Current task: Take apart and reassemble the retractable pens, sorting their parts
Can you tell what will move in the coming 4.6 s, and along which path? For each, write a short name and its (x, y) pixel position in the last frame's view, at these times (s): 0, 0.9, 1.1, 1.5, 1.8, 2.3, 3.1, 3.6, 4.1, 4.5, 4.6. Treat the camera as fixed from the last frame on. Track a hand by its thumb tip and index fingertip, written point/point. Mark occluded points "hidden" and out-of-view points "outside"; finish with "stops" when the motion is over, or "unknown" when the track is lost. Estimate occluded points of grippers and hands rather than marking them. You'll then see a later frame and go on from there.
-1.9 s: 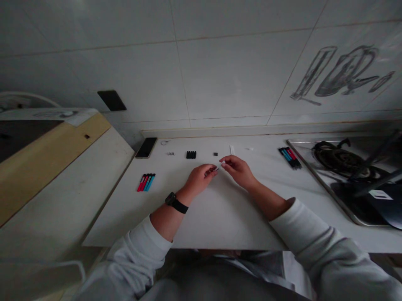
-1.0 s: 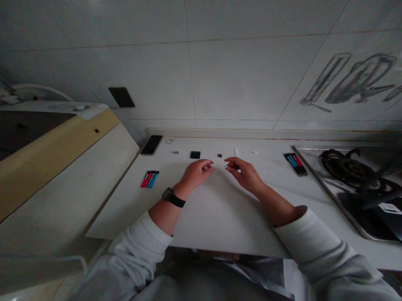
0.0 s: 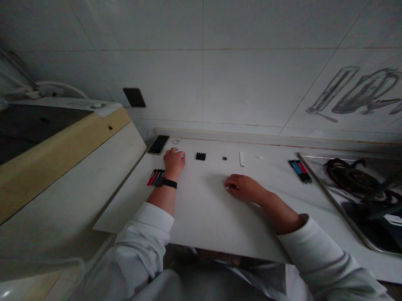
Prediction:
black pen grip section: (204, 156) (204, 156) (204, 156) (209, 158) (215, 157) (228, 167) (225, 170) stops
small silver pen tip: hidden (181, 151) (182, 152) (183, 151) (187, 150) (216, 167) stops
left hand: (184, 157)/(185, 154) (183, 149)/(184, 149) (184, 150)/(185, 148) (185, 149)/(185, 148) (190, 149)/(189, 149) (217, 171)/(217, 169) stops
right hand: (229, 189)/(226, 188) (214, 164)/(209, 157) (213, 161)/(208, 158) (213, 159)/(210, 160) (216, 159)/(214, 157) (228, 170)/(224, 166) (227, 174)/(223, 170) stops

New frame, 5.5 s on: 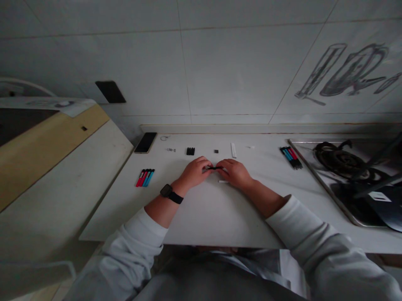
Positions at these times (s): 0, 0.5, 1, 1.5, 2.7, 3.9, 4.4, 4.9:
thin white pen refill: hidden hidden hidden hidden hidden (236, 156) (231, 163) (226, 161)
left hand: (212, 171)/(213, 169) (208, 163)/(208, 165) (208, 164)/(208, 165) (208, 164)/(208, 165) (212, 170)/(214, 169) (211, 168)/(212, 167) stops
right hand: (218, 170)/(216, 169) (225, 153)/(220, 149) (224, 154)/(219, 152) (222, 160)/(221, 160) (217, 167)/(215, 165) (242, 159)/(238, 160) (231, 166)/(231, 165) (229, 161)/(227, 162)

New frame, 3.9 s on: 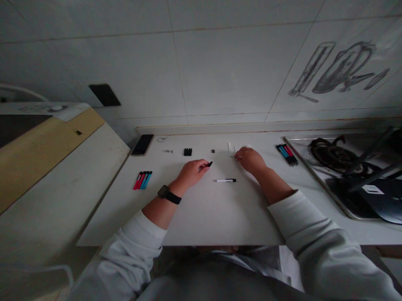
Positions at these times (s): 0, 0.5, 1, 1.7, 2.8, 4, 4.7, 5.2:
white pen barrel with black clip: (225, 181) (225, 181) (225, 181) (225, 181) (225, 181) (230, 155) (224, 163) (222, 165)
thin white pen refill: (234, 156) (228, 162) (224, 160) (218, 163) hidden hidden hidden hidden
right hand: (239, 158)/(235, 159) (229, 165)/(229, 165) (226, 160)/(224, 162) (222, 163)/(218, 165) (224, 157)/(215, 155) (225, 155)/(224, 155) (219, 164)/(218, 163) (218, 166)/(217, 165)

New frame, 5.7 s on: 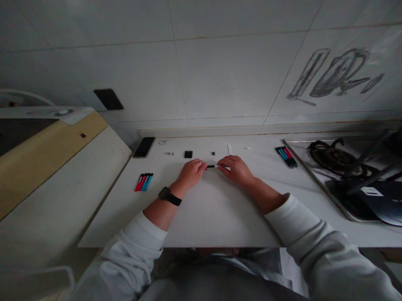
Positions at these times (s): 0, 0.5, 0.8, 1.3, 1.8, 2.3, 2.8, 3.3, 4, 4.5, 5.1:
white pen barrel with black clip: (222, 166) (222, 166) (222, 165) (222, 165) (222, 165) (222, 167) (222, 166) (221, 164) (235, 155) (237, 153) (275, 140)
black pen grip section: (210, 166) (210, 166) (211, 164) (212, 165) (211, 166) (211, 167) (211, 166) (208, 163) (233, 166) (235, 164) (269, 147)
small silver pen tip: hidden hidden hidden hidden hidden hidden hidden hidden (232, 173) (234, 171) (265, 152)
right hand: (218, 167)/(217, 167) (218, 167)/(217, 167) (219, 166)/(217, 165) (219, 166)/(218, 166) (219, 167)/(217, 166) (219, 168)/(217, 166) (219, 168)/(217, 167) (221, 165)/(220, 164) (236, 148)/(238, 145) (239, 146)/(241, 144) (280, 131)/(284, 130)

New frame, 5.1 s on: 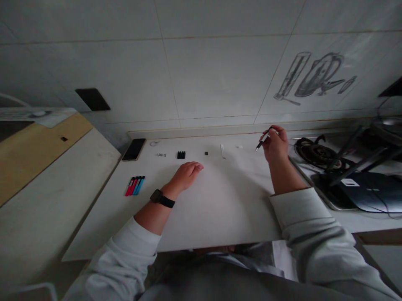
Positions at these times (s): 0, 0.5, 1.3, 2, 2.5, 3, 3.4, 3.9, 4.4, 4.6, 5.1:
white pen barrel with black clip: (265, 138) (264, 145) (263, 154) (264, 153) (266, 151) stops
black pen grip section: (259, 145) (264, 153) (270, 162) (272, 162) hidden hidden hidden (275, 161) stops
small silver pen tip: (256, 150) (264, 157) (274, 167) hidden hidden hidden hidden hidden hidden hidden hidden
left hand: (200, 166)/(203, 171) (200, 167)/(203, 171) (201, 168)/(203, 172) (202, 168)/(203, 172) (202, 168)/(203, 172) (202, 169)/(203, 173) (202, 169)/(204, 172) (204, 173)/(205, 172) (153, 162)/(150, 160) (143, 178)/(138, 179) (143, 182)/(138, 182)

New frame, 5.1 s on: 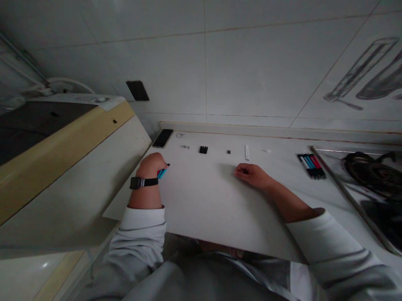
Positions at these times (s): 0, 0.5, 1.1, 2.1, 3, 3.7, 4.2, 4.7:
blue pen barrel: (163, 171) (205, 165) (221, 172) (224, 165) stops
left hand: (166, 169)/(162, 168) (206, 169)/(206, 165) (222, 175)/(223, 174) (225, 168)/(224, 166) (222, 166)/(221, 164) (222, 167)/(222, 166) stops
right hand: (235, 174)/(238, 177) (235, 174)/(238, 177) (228, 175)/(226, 173) (226, 176)/(226, 181) (272, 153)/(270, 149) (273, 153)/(271, 151) (278, 150)/(277, 149) (249, 154)/(249, 153)

